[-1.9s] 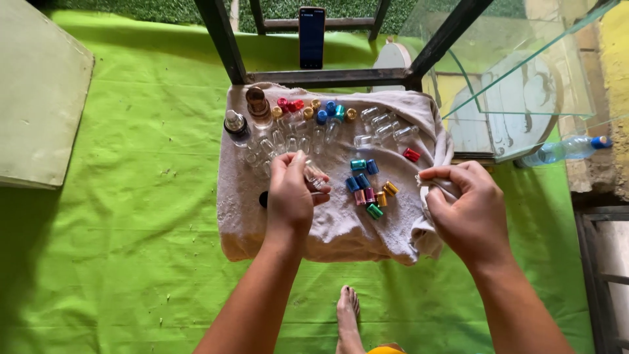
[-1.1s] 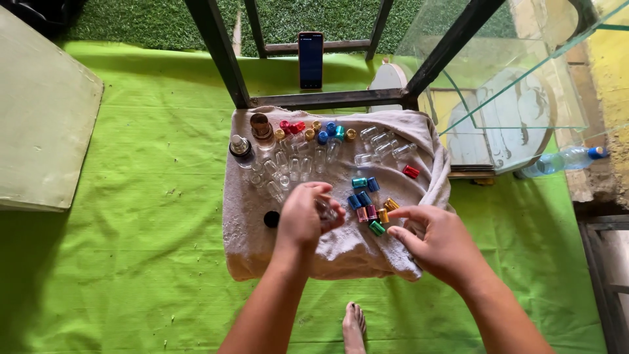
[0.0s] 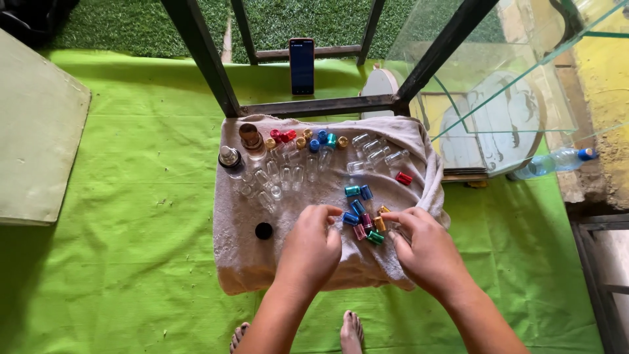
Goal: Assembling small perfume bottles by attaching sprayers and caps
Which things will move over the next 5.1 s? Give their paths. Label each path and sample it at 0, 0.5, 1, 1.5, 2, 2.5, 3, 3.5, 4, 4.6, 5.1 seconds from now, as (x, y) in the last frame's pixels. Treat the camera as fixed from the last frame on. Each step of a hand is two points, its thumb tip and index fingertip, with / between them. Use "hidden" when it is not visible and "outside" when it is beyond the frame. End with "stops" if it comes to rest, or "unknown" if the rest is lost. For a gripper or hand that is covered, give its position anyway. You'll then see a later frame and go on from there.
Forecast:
small clear glass bottle: hidden (313, 208) hidden hidden hidden hidden (330, 270) (335, 268) hidden hidden hidden
gold bottle cap: (343, 142) (343, 142) (343, 142) (343, 142) (343, 165) (343, 196) (350, 238) (353, 239) (360, 242) stops
pale pink towel: (329, 204) (327, 208) (327, 205) (330, 208) (334, 206) (338, 204) (341, 211) (331, 206) (335, 211) stops
left hand: (330, 229)/(341, 216) (326, 204)/(320, 193) (333, 217)/(335, 217) (323, 226)/(342, 222) (327, 149)/(346, 126) (327, 183)/(353, 210) (343, 238)/(351, 237) (345, 239)/(354, 237) (358, 245)/(356, 236) (349, 235)/(358, 253) (354, 236)/(363, 253)
right hand: (396, 237)/(381, 217) (419, 220)/(419, 206) (404, 220)/(405, 207) (388, 229)/(387, 216) (380, 225)/(377, 212) (403, 226)/(397, 209) (381, 236)/(368, 232) (374, 223)/(368, 235) (374, 248)/(369, 239) (374, 252)/(374, 241) (377, 249)/(368, 244)

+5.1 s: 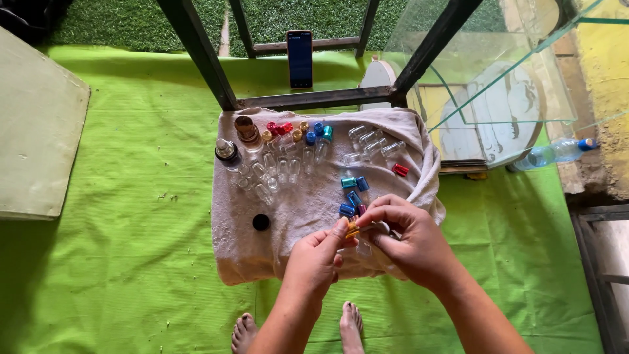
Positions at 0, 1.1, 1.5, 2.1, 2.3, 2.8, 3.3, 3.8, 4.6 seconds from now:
small clear glass bottle: hidden hidden (332, 275) (325, 243) (325, 243) (327, 245) (328, 247) (330, 248) hidden
gold bottle cap: (352, 229) (350, 228) (350, 234) (352, 229) (350, 224) (348, 245) (352, 232) (351, 234) (354, 244)
left hand: (345, 220)/(354, 237) (345, 219)/(343, 249) (347, 236)/(352, 231) (354, 238)/(353, 222) (356, 231)/(352, 226) (340, 220)/(348, 266) (345, 224)/(347, 247) (351, 235)/(352, 233) (352, 235)/(354, 242)
right hand: (367, 232)/(358, 227) (360, 236)/(360, 227) (354, 254)/(356, 230) (364, 231)/(355, 231) (363, 227)/(358, 224) (354, 256)/(356, 241) (357, 243)/(354, 234) (355, 240)/(354, 241) (367, 253)/(362, 247)

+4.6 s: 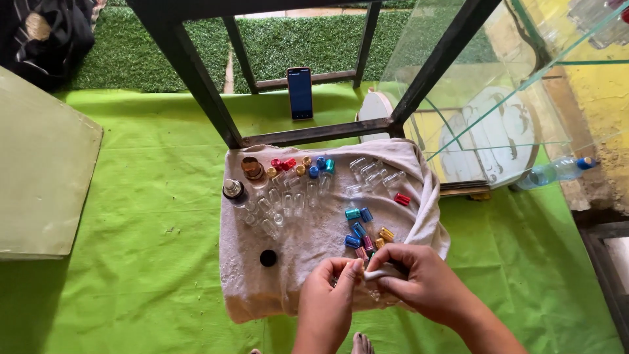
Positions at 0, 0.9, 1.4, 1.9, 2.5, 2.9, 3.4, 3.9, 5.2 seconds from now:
gold bottle cap: (362, 273) (359, 269) (365, 264) (356, 257) (360, 265) (358, 264) stops
left hand: (359, 264)/(361, 271) (352, 252)/(356, 282) (363, 259)/(361, 275) (360, 260)/(353, 236) (353, 252)/(369, 283) (350, 251)/(366, 272) (334, 246)/(370, 257) (353, 252)/(355, 287) (350, 257)/(356, 280)
right hand: (375, 282)/(370, 276) (371, 276)/(372, 268) (372, 277)/(379, 269) (368, 267)/(371, 260) (369, 276)/(370, 262) (371, 276)/(374, 265) (372, 270)/(371, 266) (373, 273)/(370, 267) (406, 255)/(387, 242)

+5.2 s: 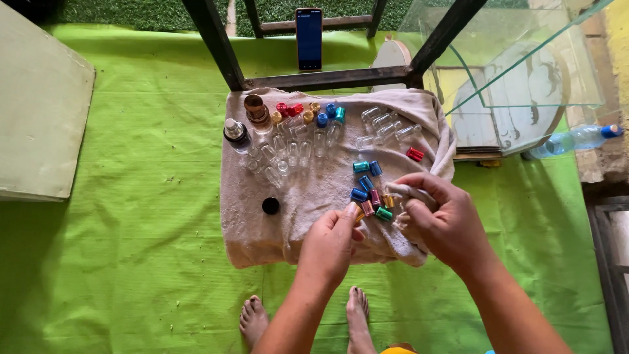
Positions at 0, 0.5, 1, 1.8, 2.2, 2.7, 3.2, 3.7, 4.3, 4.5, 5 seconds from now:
small clear glass bottle: hidden (339, 229) (346, 228) (357, 226) (352, 228) (345, 232) (348, 236) hidden hidden hidden hidden
gold bottle cap: (358, 215) (359, 213) (364, 215) (364, 206) (367, 210) (360, 205) (364, 204) (371, 201) (366, 204) (367, 209) (367, 217)
left hand: (354, 206)/(358, 229) (366, 222)/(356, 214) (358, 202)/(362, 218) (358, 198)/(358, 210) (360, 199)/(362, 211) (353, 194)/(360, 207) (354, 192)/(364, 207) (364, 198)/(365, 204) (365, 206)/(358, 197) (363, 201)/(359, 206) (362, 196)/(365, 227)
right hand: (413, 205)/(394, 192) (383, 205)/(376, 208) (390, 199)/(387, 195) (377, 210)/(377, 201) (375, 208)/(378, 200) (376, 211)/(366, 183) (392, 196)/(394, 194) (398, 199)/(386, 187) (384, 214)/(385, 196) (383, 219)/(381, 211) (381, 225)/(386, 225)

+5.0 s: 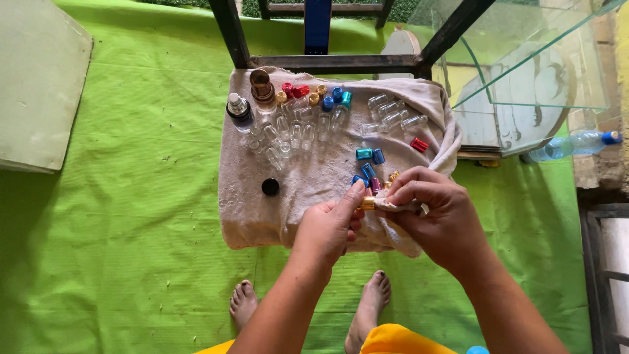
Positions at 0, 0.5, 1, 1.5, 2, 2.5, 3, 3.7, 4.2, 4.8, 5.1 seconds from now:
small clear glass bottle: hidden hidden hidden (345, 226) (353, 226) (346, 207) (348, 207) (360, 200) (361, 202) (365, 204) (367, 205)
gold bottle cap: (367, 204) (364, 204) (363, 212) (353, 197) (387, 193) (372, 215) (370, 213) (384, 197) (385, 201) stops
left hand: (364, 182)/(364, 213) (357, 182)/(368, 220) (363, 190)/(367, 228) (346, 185)/(358, 215) (357, 198)/(372, 200) (356, 203)/(348, 184) (371, 191)/(361, 191) (368, 198)/(358, 187) (361, 194)/(357, 190) (373, 201)/(363, 191) (369, 195)/(364, 196)
right hand: (382, 211)/(386, 210) (386, 212)/(380, 202) (383, 218)/(379, 218) (428, 203)/(395, 188) (379, 208)/(378, 196) (377, 232)/(378, 214) (375, 230)/(372, 211) (386, 210)/(381, 187) (380, 214)/(377, 195) stops

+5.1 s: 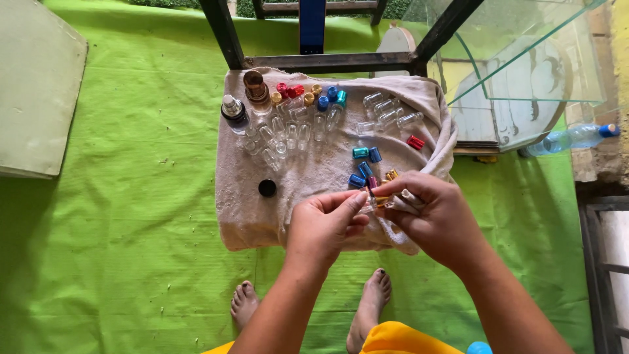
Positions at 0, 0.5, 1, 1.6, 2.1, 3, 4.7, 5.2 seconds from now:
small clear glass bottle: (363, 205) (361, 201) (353, 198) (353, 196) (352, 196) (390, 165) hidden hidden
gold bottle cap: (383, 201) (381, 200) (371, 197) (370, 194) (370, 195) (409, 163) hidden hidden
left hand: (365, 195)/(360, 195) (363, 195)/(359, 187) (354, 190)/(350, 184) (354, 190)/(350, 183) (353, 190)/(350, 183) (397, 217)/(375, 176) (395, 213)/(397, 201) (398, 215)/(399, 204)
right hand: (379, 214)/(373, 195) (393, 178)/(371, 192) (384, 190)/(378, 204) (375, 204)/(374, 196) (369, 214)/(367, 185) (418, 162)/(399, 170) unknown

